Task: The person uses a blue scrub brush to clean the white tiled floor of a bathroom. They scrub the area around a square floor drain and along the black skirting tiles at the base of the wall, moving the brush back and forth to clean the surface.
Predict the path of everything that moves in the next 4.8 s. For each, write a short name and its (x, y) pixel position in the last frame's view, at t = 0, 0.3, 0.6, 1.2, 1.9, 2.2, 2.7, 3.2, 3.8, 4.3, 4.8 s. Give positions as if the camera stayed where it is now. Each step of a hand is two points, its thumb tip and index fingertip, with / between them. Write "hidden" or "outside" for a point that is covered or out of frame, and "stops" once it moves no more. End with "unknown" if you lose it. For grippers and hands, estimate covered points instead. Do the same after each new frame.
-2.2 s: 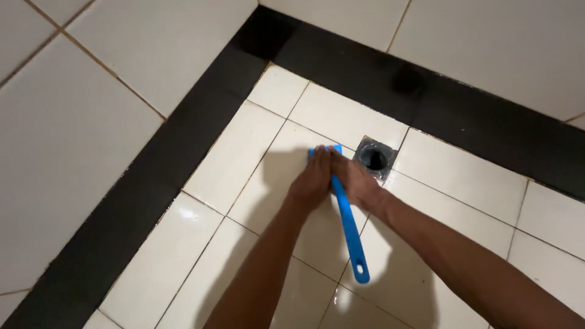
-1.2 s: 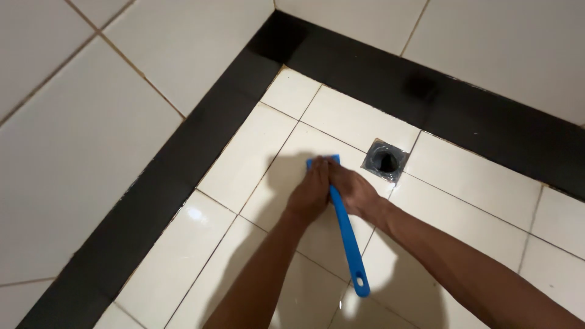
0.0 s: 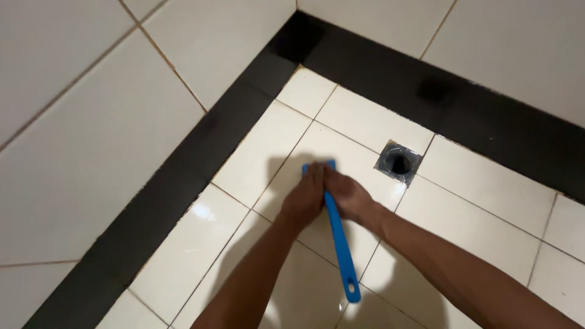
blue scrub brush: (337, 228) (333, 203) (335, 247) (325, 234) (349, 273) (370, 251) (374, 216) (366, 281) (319, 212) (326, 274) (323, 229)
left hand: (323, 192)/(319, 166) (319, 172)/(311, 145) (319, 207)/(315, 181) (312, 190)/(310, 169) (337, 227)/(332, 202) (356, 211)/(356, 183) (368, 181)/(361, 152) (356, 238)/(359, 211) (311, 177)/(303, 153) (314, 230)/(309, 202) (315, 191)/(307, 163)
right hand: (322, 188)/(317, 171) (319, 178)/(312, 164) (319, 205)/(314, 186) (314, 197)/(305, 175) (335, 230)/(327, 208) (353, 211)/(348, 187) (361, 174)/(354, 160) (372, 251)/(364, 228) (307, 182)/(305, 172) (311, 233)/(305, 209) (312, 195)/(307, 169)

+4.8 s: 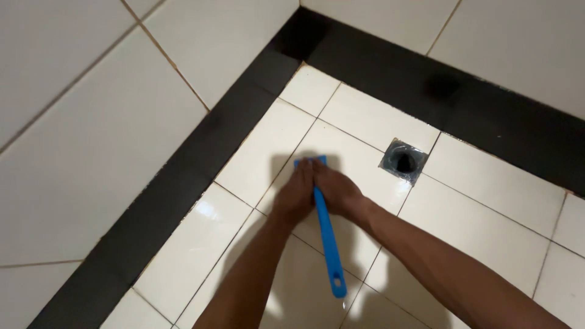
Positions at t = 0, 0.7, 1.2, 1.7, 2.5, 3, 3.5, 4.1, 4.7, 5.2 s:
blue scrub brush: (325, 224) (325, 270) (318, 251) (323, 242) (366, 224) (384, 255) (386, 258) (379, 226) (398, 262) (373, 209)
left hand: (317, 187)/(308, 160) (314, 230)/(309, 202) (307, 210)/(299, 184) (315, 206)/(303, 177) (358, 189)/(355, 161) (372, 212)/(369, 188) (375, 212)/(375, 190) (369, 195)/(364, 163) (381, 218)/(381, 193) (363, 178)/(357, 154)
right hand: (314, 191)/(309, 165) (311, 234)/(301, 210) (302, 215)/(291, 191) (309, 205)/(300, 180) (358, 195)/(353, 171) (375, 218)/(371, 189) (379, 215)/(371, 186) (370, 196)/(364, 175) (390, 224)/(381, 195) (358, 171)/(353, 167)

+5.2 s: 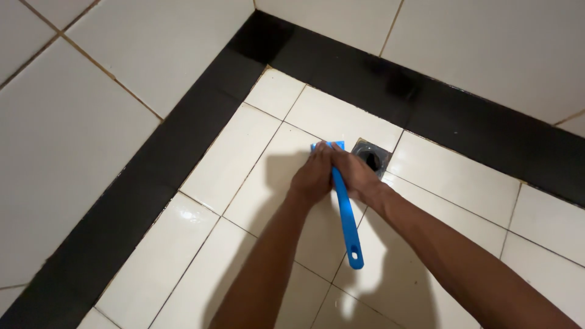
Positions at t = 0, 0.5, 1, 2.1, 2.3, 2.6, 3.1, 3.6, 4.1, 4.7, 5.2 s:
blue scrub brush: (345, 203) (344, 266) (290, 201) (321, 216) (320, 197) (329, 228) (347, 255) (325, 199) (347, 264) (331, 216) (338, 249)
left hand: (334, 173)/(327, 148) (327, 232)/(321, 200) (281, 165)/(269, 142) (312, 179)/(305, 153) (309, 163)/(301, 141) (319, 195)/(313, 170) (333, 220)/(327, 190) (312, 165)/(304, 141) (332, 232)/(324, 197) (320, 179)/(313, 154) (326, 207)/(323, 182)
right hand: (327, 166)/(324, 161) (332, 234)/(315, 203) (272, 170)/(263, 154) (312, 186)/(307, 168) (307, 169)/(299, 159) (316, 188)/(313, 170) (336, 224)/(329, 197) (309, 170)/(301, 158) (333, 237)/(325, 201) (320, 186)/(312, 158) (329, 217)/(321, 185)

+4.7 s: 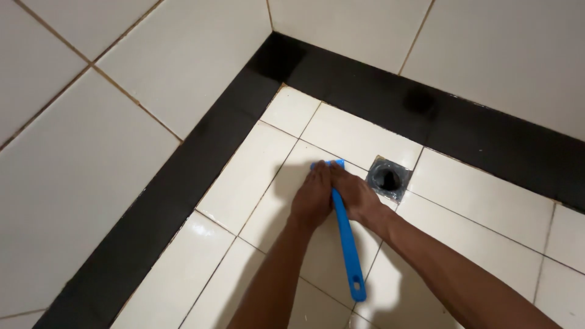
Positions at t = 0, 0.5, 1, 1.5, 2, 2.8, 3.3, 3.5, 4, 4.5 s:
blue scrub brush: (345, 228) (352, 263) (363, 258) (365, 232) (388, 287) (381, 244) (382, 277) (361, 251) (346, 220) (349, 279)
left hand: (333, 190)/(325, 164) (339, 218)/(336, 193) (347, 216)/(347, 189) (353, 192)/(347, 167) (373, 242)/(370, 216) (366, 204)/(364, 177) (368, 237)/(364, 207) (346, 211)/(346, 183) (338, 181)/(332, 156) (336, 238)/(332, 209)
right hand: (333, 197)/(324, 169) (342, 230)/(333, 196) (351, 222)/(346, 198) (354, 196)/(353, 169) (379, 249)/(368, 213) (371, 212)/(364, 188) (373, 241)/(364, 209) (352, 210)/(346, 188) (342, 190)/(335, 168) (334, 227)/(329, 215)

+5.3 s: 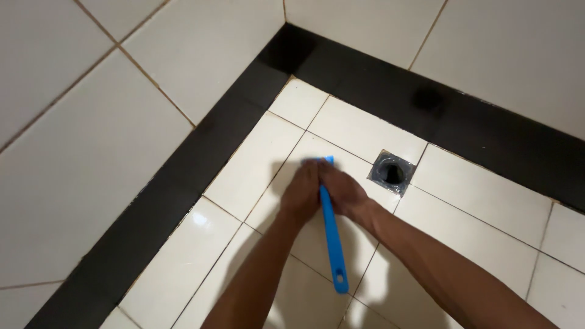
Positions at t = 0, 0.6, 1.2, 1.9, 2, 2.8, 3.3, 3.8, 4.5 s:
blue scrub brush: (331, 223) (339, 264) (320, 218) (338, 264) (331, 245) (323, 269) (322, 242) (311, 241) (316, 253)
left hand: (322, 187)/(314, 162) (326, 226)/(324, 198) (311, 180)/(303, 156) (324, 224)/(319, 198) (319, 205)/(314, 182) (313, 228)/(307, 202) (309, 201)/(303, 178) (303, 200)/(298, 179) (298, 207)/(290, 185)
right hand: (320, 187)/(314, 170) (330, 226)/(321, 200) (309, 187)/(303, 167) (325, 222)/(317, 202) (321, 208)/(313, 188) (314, 228)/(308, 206) (310, 208)/(303, 184) (303, 208)/(296, 185) (299, 215)/(288, 189)

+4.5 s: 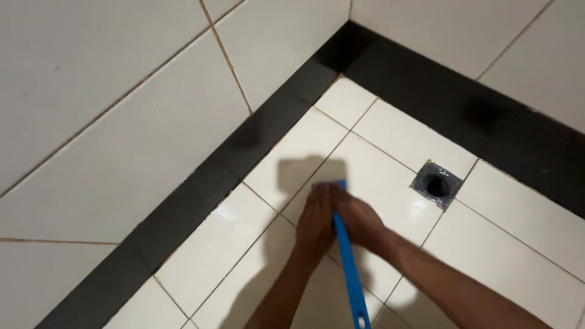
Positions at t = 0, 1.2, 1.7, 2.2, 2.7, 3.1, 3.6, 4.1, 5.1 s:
blue scrub brush: (347, 256) (336, 245) (335, 290) (317, 265) (372, 319) (375, 257) (384, 268) (394, 302) (411, 325)
left hand: (332, 208)/(326, 185) (327, 199)/(317, 176) (320, 250)/(313, 219) (309, 218)/(300, 196) (359, 283)/(354, 252) (369, 212)/(368, 186) (384, 226)/(382, 196) (391, 256)/(393, 228) (398, 277)/(399, 247)
right hand: (333, 216)/(324, 189) (326, 208)/(320, 181) (321, 252)/(310, 227) (299, 225)/(291, 203) (363, 292)/(351, 256) (372, 216)/(369, 192) (383, 229)/(378, 200) (394, 262)/(390, 234) (410, 282)/(399, 245)

